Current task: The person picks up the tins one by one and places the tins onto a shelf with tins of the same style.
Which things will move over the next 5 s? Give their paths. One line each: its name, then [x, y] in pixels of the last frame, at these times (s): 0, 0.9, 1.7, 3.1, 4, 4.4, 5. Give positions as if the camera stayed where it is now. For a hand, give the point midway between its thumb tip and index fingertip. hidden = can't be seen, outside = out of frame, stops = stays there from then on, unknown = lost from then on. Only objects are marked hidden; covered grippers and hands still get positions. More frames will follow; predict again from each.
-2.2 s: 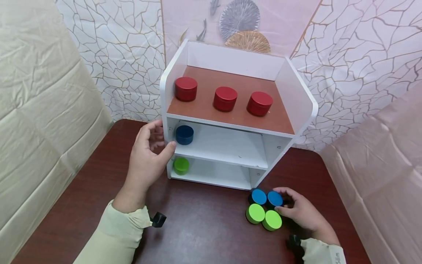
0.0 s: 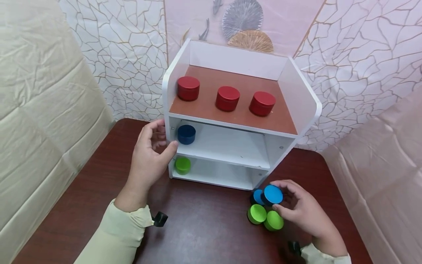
blue round tin: [272, 196] [249, 185] [229, 153] [217, 140] stops
right hand: [274, 194] [253, 183] [234, 153] [221, 137] [221, 139] [225, 140] [237, 153]

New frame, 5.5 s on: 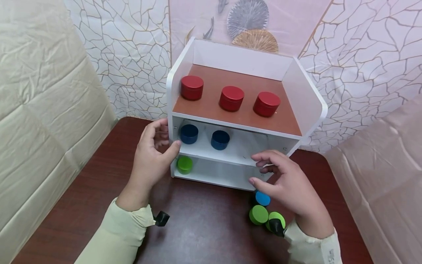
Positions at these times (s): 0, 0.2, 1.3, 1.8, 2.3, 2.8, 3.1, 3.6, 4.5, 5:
blue round tin: [262, 199] [262, 199] [262, 199] [262, 199] [262, 199] [262, 198] [261, 198] [261, 198] [264, 197] [271, 196]
right hand: [254, 169] [260, 174] [271, 189] [268, 192] [265, 196] [265, 197] [264, 198] [264, 198] [268, 196] [274, 195]

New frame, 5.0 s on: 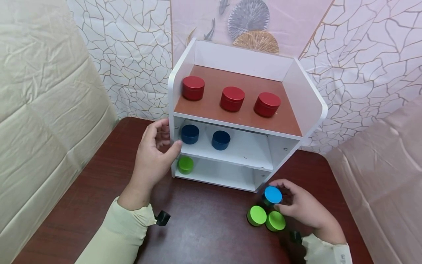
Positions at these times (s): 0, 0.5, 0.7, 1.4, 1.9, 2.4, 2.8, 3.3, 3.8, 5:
blue round tin: [272, 196] [271, 199] [269, 198] [257, 187] [250, 172] [249, 157] [247, 148] stops
right hand: [274, 195] [273, 198] [271, 197] [259, 187] [254, 171] [253, 155] [250, 146] [249, 140] stops

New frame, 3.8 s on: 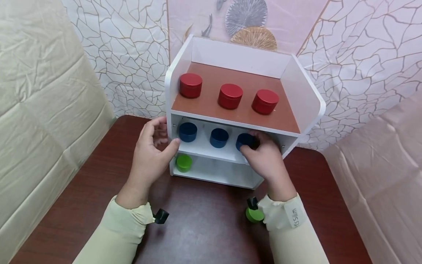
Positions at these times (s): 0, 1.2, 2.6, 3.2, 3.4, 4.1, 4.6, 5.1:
right hand: [248, 139] [249, 139] [253, 157] [254, 167] [254, 170] [261, 189] [267, 200] [273, 206]

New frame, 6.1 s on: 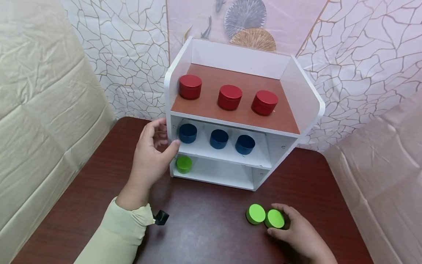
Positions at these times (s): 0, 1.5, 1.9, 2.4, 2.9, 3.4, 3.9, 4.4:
green round tin: [275, 219] [276, 216] [276, 214] [271, 211] [258, 203] [243, 195] [228, 183] [216, 179]
right hand: [272, 217] [274, 214] [275, 211] [269, 208] [257, 200] [245, 193] [232, 181] [219, 178]

